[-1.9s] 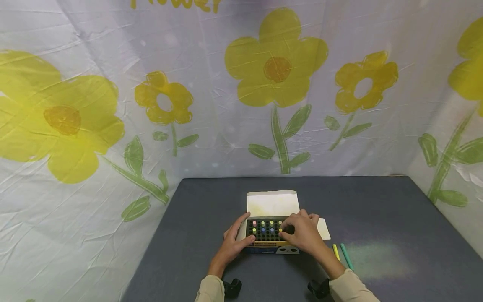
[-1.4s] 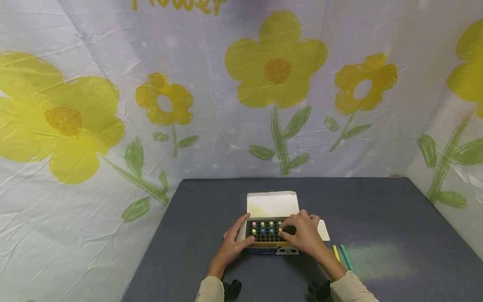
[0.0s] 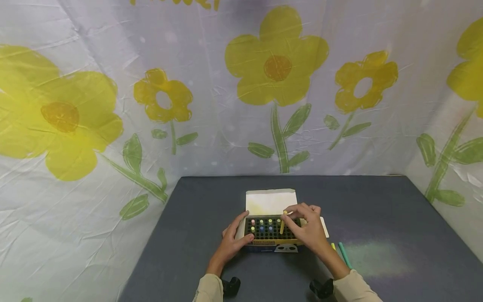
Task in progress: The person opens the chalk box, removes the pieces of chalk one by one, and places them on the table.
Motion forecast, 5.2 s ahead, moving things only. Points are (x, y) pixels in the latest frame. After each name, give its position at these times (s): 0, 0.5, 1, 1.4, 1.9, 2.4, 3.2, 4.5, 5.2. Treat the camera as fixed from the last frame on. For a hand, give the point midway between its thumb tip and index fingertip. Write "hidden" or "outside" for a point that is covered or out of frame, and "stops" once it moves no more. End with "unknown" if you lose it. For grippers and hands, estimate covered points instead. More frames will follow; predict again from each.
orange-yellow chalk stick: (283, 223) (291, 227) (304, 231) (316, 234) (339, 241) (349, 250) (354, 256) stops
right hand: (279, 215) (286, 217) (299, 219) (309, 222) (331, 230) (339, 237) (341, 243) (339, 228) (311, 220)

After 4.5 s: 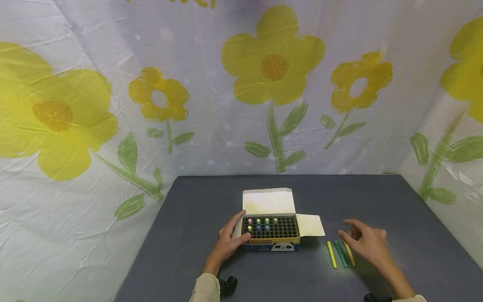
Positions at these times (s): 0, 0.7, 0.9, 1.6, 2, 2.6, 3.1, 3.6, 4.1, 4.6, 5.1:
light green chalk stick: (275, 221) (275, 221) (275, 221) (275, 221) (275, 221) (275, 221) (276, 220) (276, 220) (276, 219) (278, 217) (290, 218)
right hand: (335, 226) (308, 219) (301, 218) (277, 217) (272, 219) (271, 220) (271, 221) (271, 219) (271, 219) (274, 213) (288, 209)

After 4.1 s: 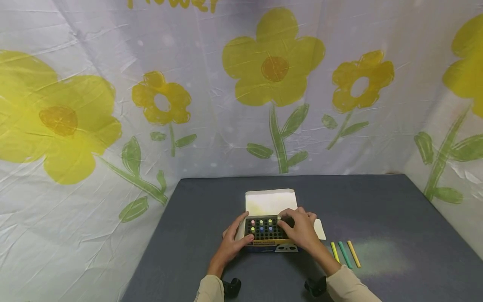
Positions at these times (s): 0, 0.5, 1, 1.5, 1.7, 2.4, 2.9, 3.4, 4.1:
light green chalk stick: (278, 220) (281, 218) (292, 219) (306, 225) (312, 228) (340, 240) (359, 247) (363, 253) (362, 254)
right hand: (274, 220) (277, 214) (290, 210) (302, 215) (308, 217) (335, 228) (352, 233) (352, 238) (349, 241)

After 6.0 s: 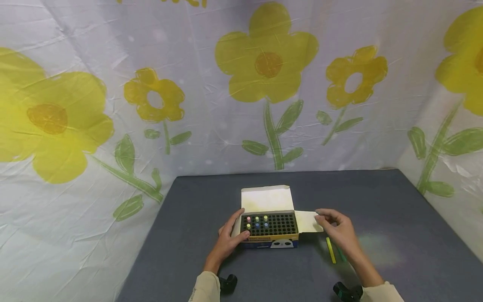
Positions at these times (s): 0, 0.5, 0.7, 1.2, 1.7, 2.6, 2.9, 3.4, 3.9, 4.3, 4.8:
blue chalk stick: (266, 225) (266, 225) (266, 225) (266, 225) (266, 225) (266, 224) (265, 223) (267, 218) (271, 218) (291, 220) (317, 225)
right hand: (311, 214) (283, 217) (275, 218) (262, 225) (262, 226) (261, 224) (260, 223) (262, 213) (269, 210) (286, 210) (312, 214)

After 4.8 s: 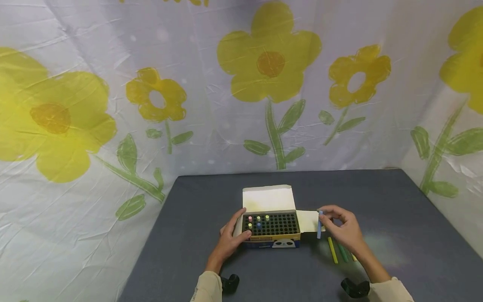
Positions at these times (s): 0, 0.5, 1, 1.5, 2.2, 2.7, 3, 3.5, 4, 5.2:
blue chalk stick: (319, 225) (342, 232) (363, 242) (365, 248) stops
right hand: (314, 214) (335, 220) (353, 229) (353, 235) (351, 237) (351, 236) (350, 230) (333, 219) (308, 217) (268, 217)

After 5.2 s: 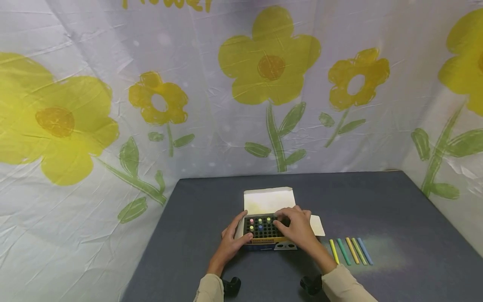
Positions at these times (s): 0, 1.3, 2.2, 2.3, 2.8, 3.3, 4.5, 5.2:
pale yellow-green chalk stick: (269, 220) (268, 220) (269, 217) (270, 216) (281, 213) (301, 216) (363, 238) (373, 250)
right hand: (270, 219) (264, 219) (264, 214) (265, 212) (278, 208) (298, 208) (354, 226) (360, 237)

